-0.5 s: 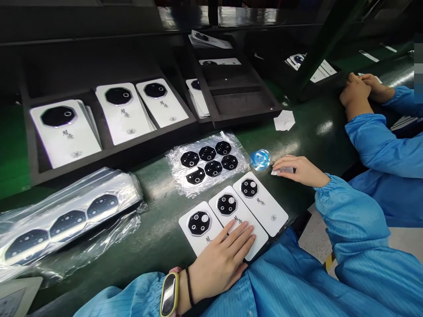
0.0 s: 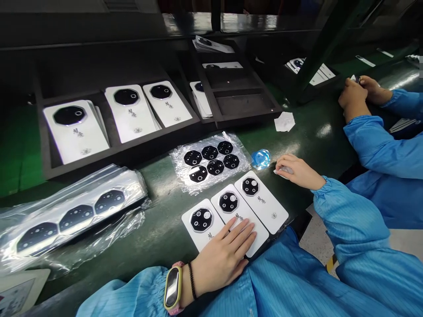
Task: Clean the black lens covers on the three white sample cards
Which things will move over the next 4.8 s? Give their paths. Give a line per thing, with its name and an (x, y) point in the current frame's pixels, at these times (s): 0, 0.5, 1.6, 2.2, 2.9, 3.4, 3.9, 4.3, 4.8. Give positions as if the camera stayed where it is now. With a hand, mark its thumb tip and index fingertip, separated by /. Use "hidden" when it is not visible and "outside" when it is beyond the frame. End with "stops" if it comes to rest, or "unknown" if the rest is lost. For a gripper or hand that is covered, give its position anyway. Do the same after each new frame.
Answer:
white wiping cloth: (284, 169) (285, 192) outside outside (32, 273) (170, 198) (259, 190) (254, 190) (251, 189)
right hand: (275, 169)/(278, 173) (282, 175)/(289, 176) outside outside outside (166, 200)/(170, 189) (260, 189)/(253, 192) (256, 190)/(246, 190) (255, 191)/(248, 190)

